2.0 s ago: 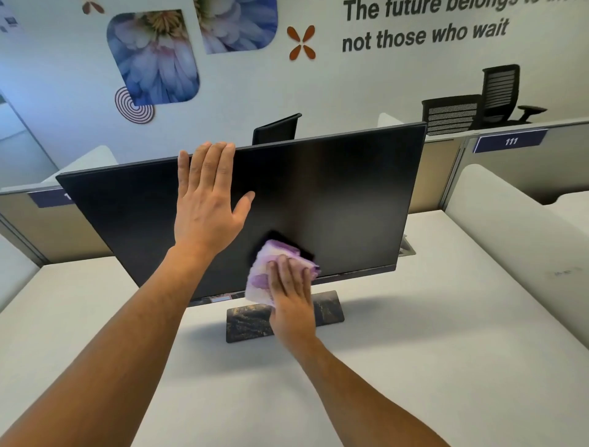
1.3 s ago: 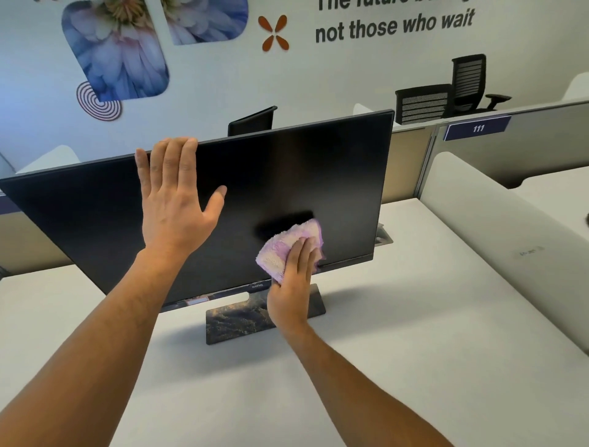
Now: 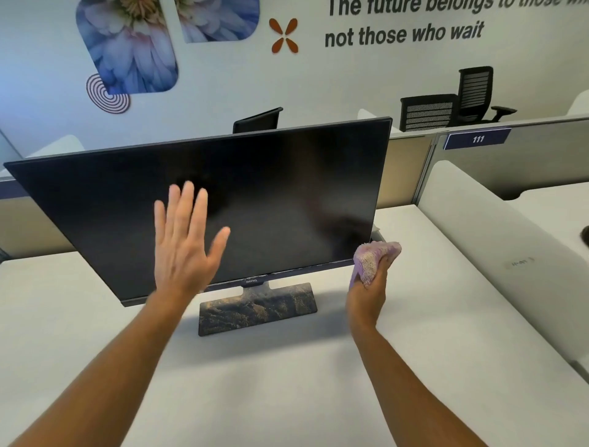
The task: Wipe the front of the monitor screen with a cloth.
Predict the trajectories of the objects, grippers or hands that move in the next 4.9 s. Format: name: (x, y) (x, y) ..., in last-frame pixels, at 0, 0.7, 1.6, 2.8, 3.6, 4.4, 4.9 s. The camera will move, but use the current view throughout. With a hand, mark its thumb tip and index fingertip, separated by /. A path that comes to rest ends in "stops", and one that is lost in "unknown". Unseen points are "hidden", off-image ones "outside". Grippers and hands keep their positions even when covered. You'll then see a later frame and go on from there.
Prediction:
purple and cream striped cloth: (374, 258) (307, 274) (328, 286) (337, 285) (334, 311) (326, 318) (338, 281)
left hand: (223, 225)/(199, 189) (232, 355)/(217, 332) stops
right hand: (358, 266)/(388, 248) (303, 296)/(302, 269) (329, 275)/(332, 275) (337, 276)/(346, 268) (343, 294)/(353, 275) (342, 335)/(332, 298) (356, 293)/(363, 287)

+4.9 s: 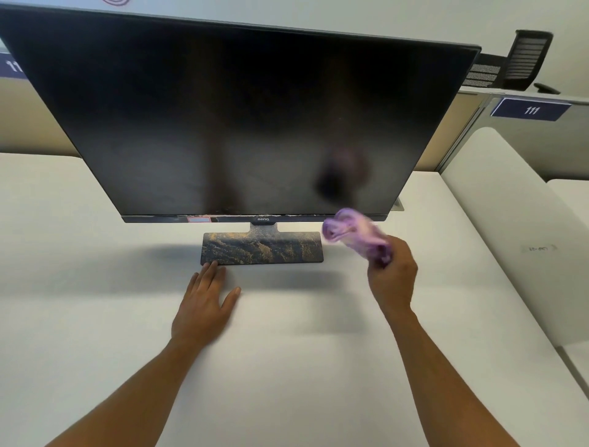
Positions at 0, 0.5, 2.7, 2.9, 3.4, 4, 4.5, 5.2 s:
purple and cream striped cloth: (357, 235) (415, 238) (298, 238) (353, 232) (269, 231) (319, 227) (318, 228) (234, 254)
left hand: (235, 289)/(221, 267) (236, 288)/(221, 266) (237, 289)/(221, 269) (237, 288)/(222, 267) (237, 288)/(222, 269) (237, 288)/(222, 268) (237, 288)/(221, 267) (223, 278)/(226, 265)
right hand: (374, 250)/(382, 245) (391, 234)/(411, 231) (318, 245)/(298, 244) (365, 247)/(360, 231) (271, 241)/(263, 236) (320, 244)/(321, 224) (323, 237)/(334, 216) (233, 257)/(247, 233)

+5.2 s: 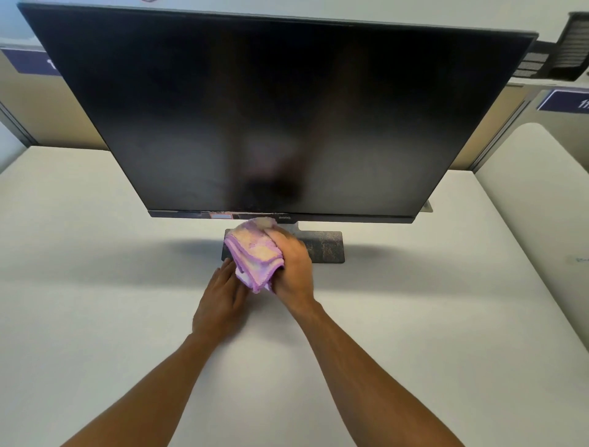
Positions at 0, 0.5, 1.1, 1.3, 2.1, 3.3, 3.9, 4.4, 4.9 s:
purple and cream striped cloth: (255, 253) (267, 269) (274, 232) (294, 234) (238, 228) (266, 220) (239, 229) (146, 221) (174, 230)
left hand: (243, 276)/(246, 262) (281, 259)/(282, 252) (276, 235)/(265, 222) (294, 247)/(282, 219) (238, 227)/(225, 217) (271, 212)/(255, 212) (239, 218)/(223, 214) (141, 205)/(121, 208) (165, 212)/(163, 219)
right hand: (254, 255)/(268, 232) (264, 281)/(276, 250) (317, 278)/(324, 258) stops

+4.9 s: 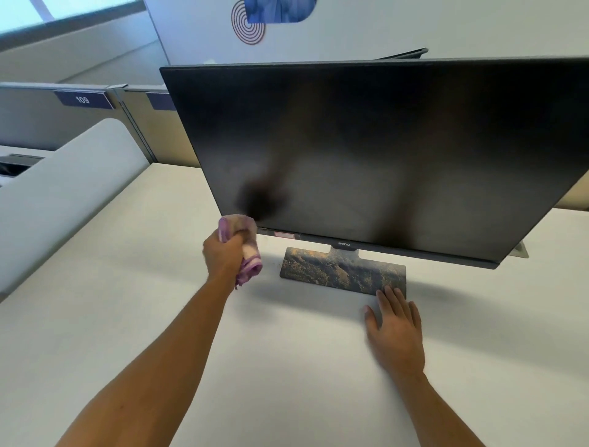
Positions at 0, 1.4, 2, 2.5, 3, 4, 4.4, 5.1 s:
purple and cream striped cloth: (242, 243) (234, 244) (250, 251) (277, 252) (288, 253) (282, 258) (227, 243) (298, 255)
left hand: (237, 226)/(235, 232) (230, 229)/(223, 229) (246, 236)/(240, 235) (269, 242)/(268, 241) (291, 254)/(285, 240) (281, 248)/(279, 247) (221, 232)/(217, 227) (300, 248)/(294, 240)

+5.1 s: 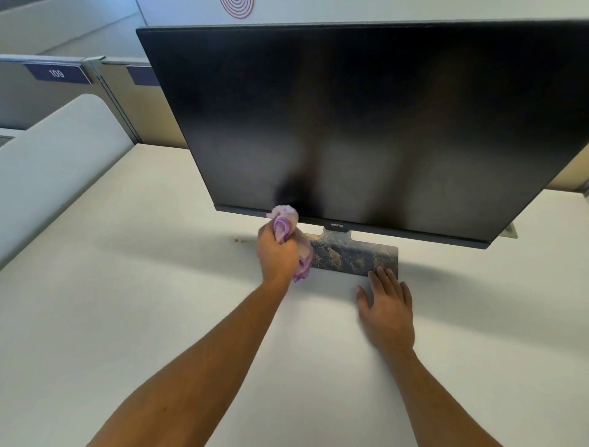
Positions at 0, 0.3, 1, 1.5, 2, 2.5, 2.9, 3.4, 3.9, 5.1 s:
purple and cream striped cloth: (290, 236) (283, 242) (245, 221) (329, 245) (254, 225) (364, 256) (371, 280) (430, 285) (431, 248) (386, 253)
left hand: (292, 229)/(286, 221) (284, 235)/(283, 226) (244, 206)/(243, 214) (333, 230)/(328, 234) (257, 217)/(247, 214) (374, 239)/(362, 231) (385, 259)/(373, 251) (345, 270)/(343, 259) (291, 277)/(278, 255) (283, 279)/(271, 258)
right hand: (362, 289)/(374, 276) (362, 289)/(374, 273) (363, 289)/(374, 275) (362, 289)/(373, 273) (363, 288)/(373, 273) (361, 288)/(371, 269) (387, 282)/(382, 269) (418, 281)/(445, 275) (408, 251)/(433, 246) (376, 267)/(393, 250)

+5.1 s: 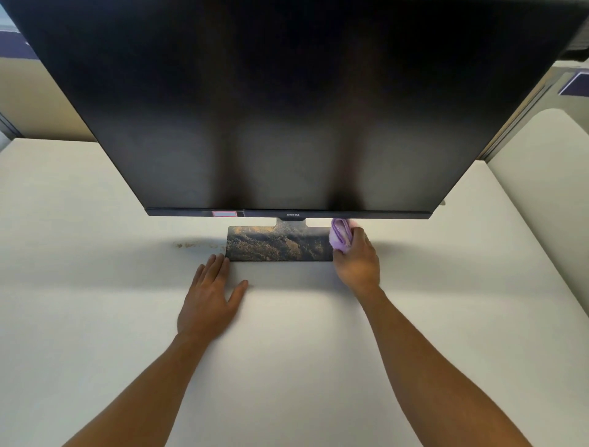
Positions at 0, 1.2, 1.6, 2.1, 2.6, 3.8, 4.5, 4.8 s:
purple and cream striped cloth: (341, 235) (335, 238) (298, 237) (252, 245) (314, 234) (244, 245) (246, 255) (257, 256)
left hand: (243, 281)/(224, 259) (244, 282)/(224, 258) (244, 282)/(223, 259) (242, 281)/(223, 256) (242, 280)/(223, 256) (242, 280)/(225, 255) (237, 278)/(229, 256) (240, 271)/(258, 268)
right hand: (334, 251)/(347, 231) (323, 256)/(339, 233) (288, 259)/(300, 228) (263, 262)/(263, 239) (310, 257)/(315, 231) (252, 263)/(249, 236) (247, 277)/(257, 243) (245, 277)/(268, 249)

